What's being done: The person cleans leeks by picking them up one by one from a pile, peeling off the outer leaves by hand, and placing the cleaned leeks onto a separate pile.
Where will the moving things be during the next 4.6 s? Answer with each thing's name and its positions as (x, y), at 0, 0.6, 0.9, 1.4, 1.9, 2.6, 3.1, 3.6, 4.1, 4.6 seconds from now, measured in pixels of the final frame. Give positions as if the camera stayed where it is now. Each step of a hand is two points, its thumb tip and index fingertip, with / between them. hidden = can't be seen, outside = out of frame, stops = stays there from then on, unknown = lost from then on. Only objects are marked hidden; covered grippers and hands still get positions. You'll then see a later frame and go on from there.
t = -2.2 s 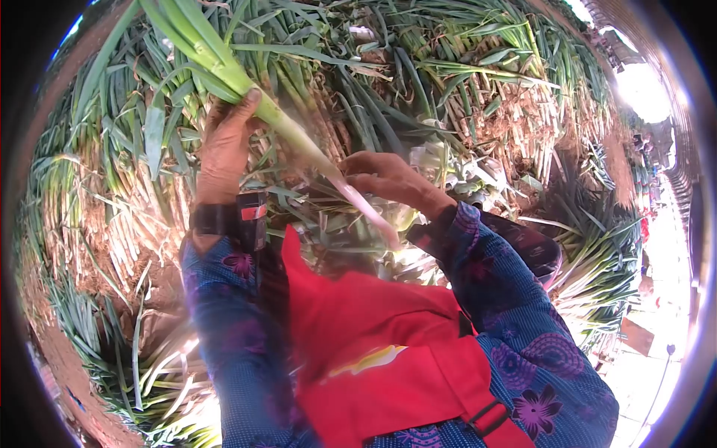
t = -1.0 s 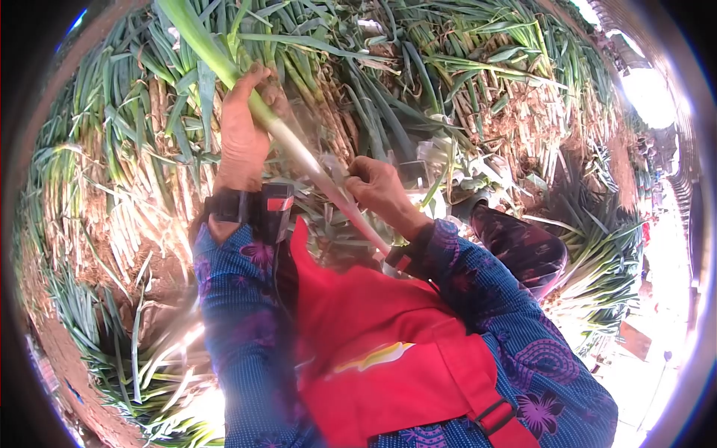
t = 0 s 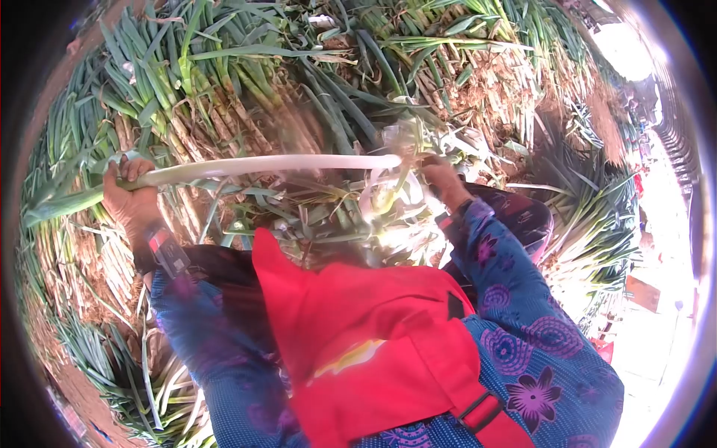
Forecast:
leek with long white stalk: (196, 171) (154, 193) (171, 183) (188, 160) (237, 192) (245, 179) (252, 168) (130, 247) (127, 402) outside
left hand: (112, 160)/(119, 162) (102, 178)/(114, 171) (131, 149)/(147, 142) (197, 134)/(214, 150) (198, 152)/(211, 157) (196, 152)/(219, 145) (219, 131)/(217, 129) (78, 246)/(88, 236) (94, 410)/(95, 402) unknown
right hand: (423, 166)/(418, 160) (461, 146)/(453, 140) (390, 164)/(377, 153) (332, 244)/(327, 245) (340, 249)/(330, 245) (351, 235)/(339, 230) (312, 204)/(315, 189) (417, 120)/(415, 128) (376, 120)/(373, 124) (340, 121)/(336, 131)

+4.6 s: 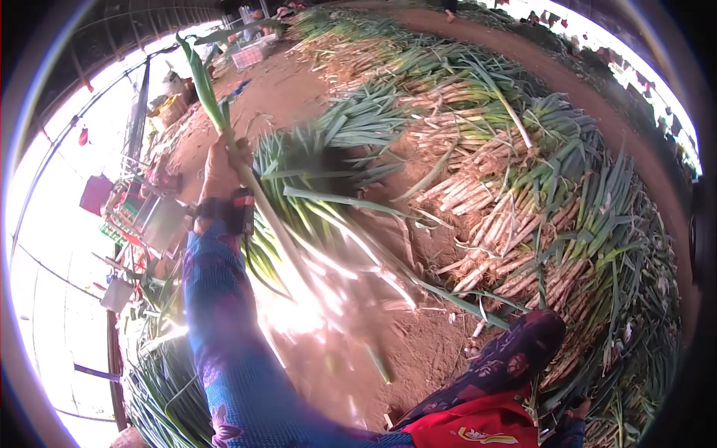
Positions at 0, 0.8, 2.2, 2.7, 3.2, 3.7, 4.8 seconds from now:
leek with yellow-green neck: hidden hidden (608, 334) (605, 379) outside (614, 442) outside
left hand: (227, 130)/(236, 136) (584, 267)/(583, 254) (621, 308)/(620, 305) (605, 343)/(602, 342) (601, 436)/(597, 440) (620, 435)/(624, 428) (638, 371)/(636, 367)
right hand: (587, 393)/(581, 393) (558, 418)/(548, 424) (594, 365)/(590, 362) (574, 446)/(571, 436) outside outside outside

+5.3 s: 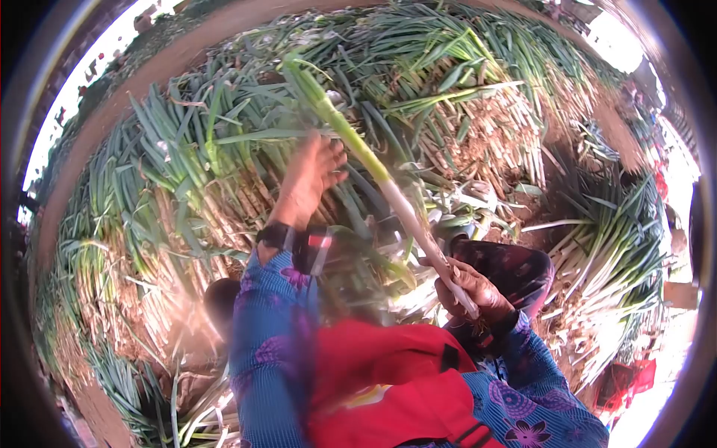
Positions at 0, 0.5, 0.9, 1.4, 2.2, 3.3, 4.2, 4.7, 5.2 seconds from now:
leek with yellow-green neck: (379, 174) (272, 198) (256, 205) (264, 210) (243, 216) (216, 221) (249, 220) (241, 220) (232, 236)
left hand: (313, 134)/(332, 144) (220, 164)/(232, 161) (222, 174)/(231, 169) (231, 176)/(241, 171) (189, 189)/(206, 181) (174, 201)/(186, 192) (241, 187)/(245, 191) (170, 199)/(210, 174) (214, 201)/(218, 201)
right hand: (455, 270)/(427, 264) (356, 248)/(352, 242) (304, 233)/(301, 227) (309, 242)/(305, 239) (324, 222)/(318, 223) (419, 179)/(416, 178) (290, 273)/(289, 270) (319, 283)/(313, 289) (303, 291)/(301, 295)

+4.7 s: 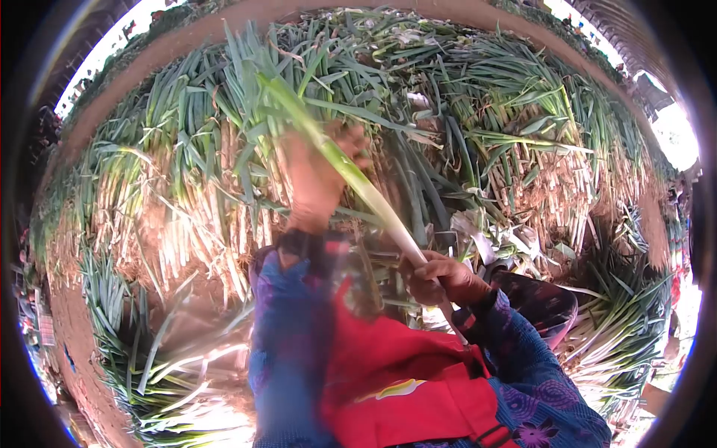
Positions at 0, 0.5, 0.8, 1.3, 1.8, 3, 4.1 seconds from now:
leek with yellow-green neck: (358, 183) (358, 187) (349, 179) (398, 223) (396, 207) (381, 207) (326, 192)
left hand: (289, 129)/(340, 124) (342, 153)/(334, 154) (274, 150)/(287, 146) (220, 151)/(226, 154) (191, 175)/(229, 171) (166, 212)/(152, 192) (171, 266)/(167, 261)
right hand: (420, 270)/(406, 275) (401, 273)/(391, 276) (414, 292)/(408, 298) (479, 346)/(465, 355) (474, 325)/(472, 317) (462, 287)/(467, 276) (402, 287)/(403, 269)

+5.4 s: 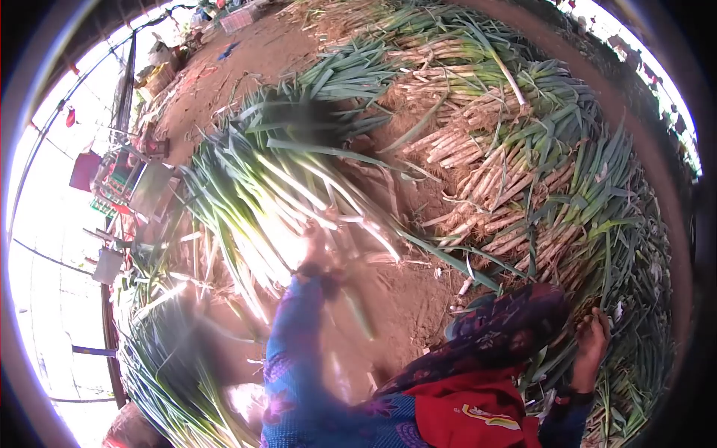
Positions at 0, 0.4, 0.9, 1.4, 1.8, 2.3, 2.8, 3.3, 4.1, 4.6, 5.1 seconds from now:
thick leek with full leafy top: hidden hidden (579, 310) (579, 310) (580, 306) (588, 325) (596, 390) outside (614, 298) (615, 300) (613, 312)
flat green leek leaf: hidden (570, 327) (556, 326) (541, 318) (546, 329) (553, 351) outside outside hidden hidden hidden
left hand: (330, 234)/(326, 223) (592, 231)/(590, 224) (615, 286)/(614, 281) (620, 295)/(618, 293) (619, 300)/(618, 299) (619, 297)/(619, 296) (596, 379)/(582, 380) (593, 445)/outside (638, 292)/(636, 287) (632, 303)/(630, 294) (630, 316)/(632, 306)
right hand: (598, 321)/(597, 309) (572, 361)/(568, 355) (567, 360)/(563, 357) (560, 329)/(560, 331) (569, 326)/(565, 327) (572, 354)/(566, 356) outside outside (582, 376)/(579, 364) (618, 326)/(612, 319) (612, 334)/(609, 328)

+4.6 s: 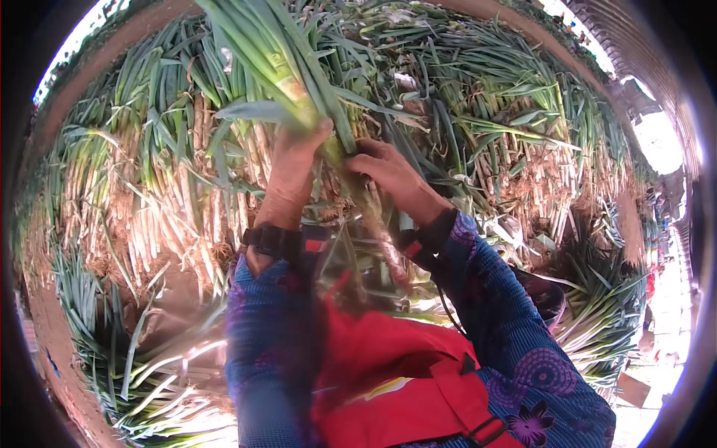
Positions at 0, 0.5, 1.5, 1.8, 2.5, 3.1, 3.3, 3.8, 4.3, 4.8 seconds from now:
thick leek with full leafy top: (325, 137) (343, 144) (318, 139) (267, 133) (366, 145) (415, 173) (448, 167) (499, 172) (515, 182) (524, 197)
left hand: (327, 122)/(321, 113) (348, 131)/(341, 116) (303, 105)/(330, 96) (239, 102)/(264, 93) (359, 161)/(370, 142) (413, 201)/(428, 181) (433, 199)/(442, 180) (498, 183)/(497, 168) (513, 196)/(515, 199) (514, 223)/(514, 228)
right hand: (352, 161)/(343, 160) (365, 168)/(356, 168) (375, 205)/(372, 213) (466, 249)/(473, 252) (366, 126)/(353, 123) (439, 170)/(421, 156) (484, 171)/(465, 149) (538, 175)/(527, 155) (553, 178)/(536, 158) (569, 190)/(551, 172)

